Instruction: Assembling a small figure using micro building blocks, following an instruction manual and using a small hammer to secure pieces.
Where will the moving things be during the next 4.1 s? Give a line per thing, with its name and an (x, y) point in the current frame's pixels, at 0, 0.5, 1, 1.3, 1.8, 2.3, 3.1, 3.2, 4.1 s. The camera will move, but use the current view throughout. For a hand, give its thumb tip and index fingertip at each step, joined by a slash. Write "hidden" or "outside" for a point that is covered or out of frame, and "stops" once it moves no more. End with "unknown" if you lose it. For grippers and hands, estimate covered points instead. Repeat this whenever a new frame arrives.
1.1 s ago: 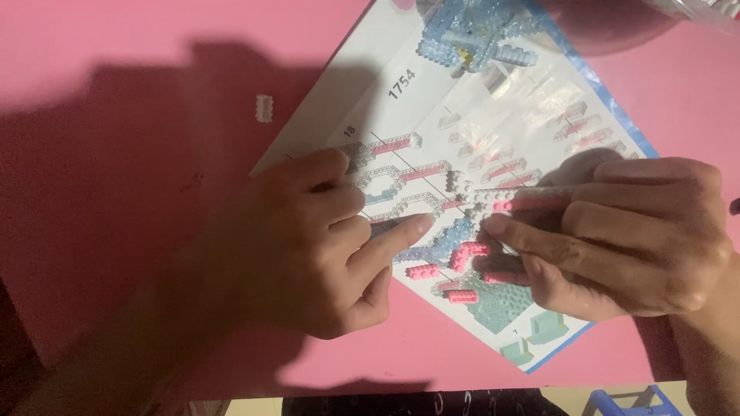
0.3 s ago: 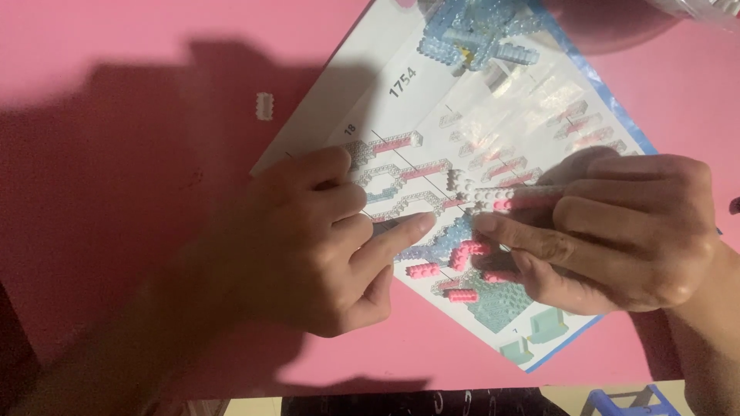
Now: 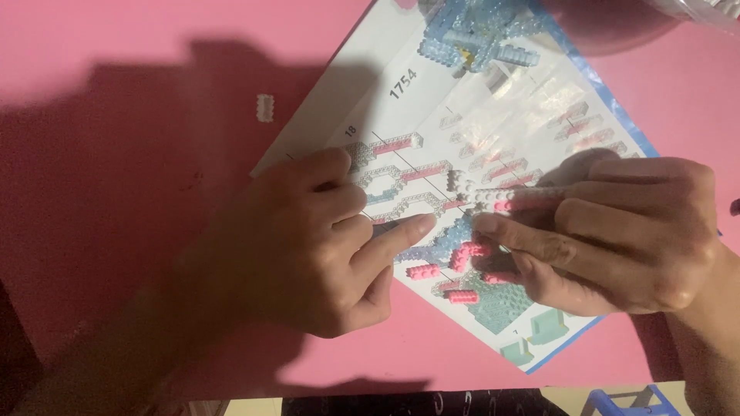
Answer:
left hand: (384, 250)/(432, 216) (385, 249)/(431, 216) (387, 254)/(431, 215) (389, 254)/(434, 211) (430, 305)/(447, 214) (452, 311)/(443, 207) (470, 315)/(440, 212) (471, 312)/(442, 212) (475, 330)/(458, 234)
right hand: (501, 257)/(480, 224) (511, 232)/(486, 197) (498, 232)/(478, 194) (476, 215)/(484, 192) (479, 226)/(485, 196) (479, 228)/(482, 196) stops

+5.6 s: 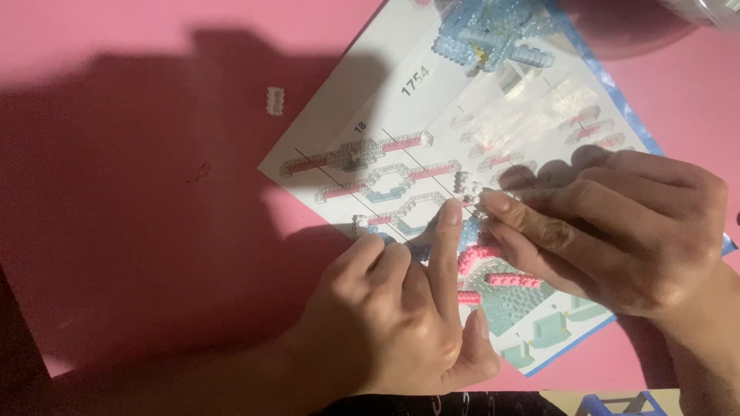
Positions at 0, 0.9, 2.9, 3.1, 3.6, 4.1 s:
tiny white block: hidden hidden hidden (525, 301) (498, 320) hidden
left hand: (479, 306)/(455, 203) (478, 301)/(454, 201) (471, 307)/(446, 207) (481, 315)/(444, 216) (480, 321)/(486, 276) outside/(501, 274)
right hand: (487, 227)/(489, 197) (491, 230)/(489, 200) outside/(662, 276) (534, 316)/(540, 296) (501, 326)/(503, 304) (510, 311)/(500, 282)

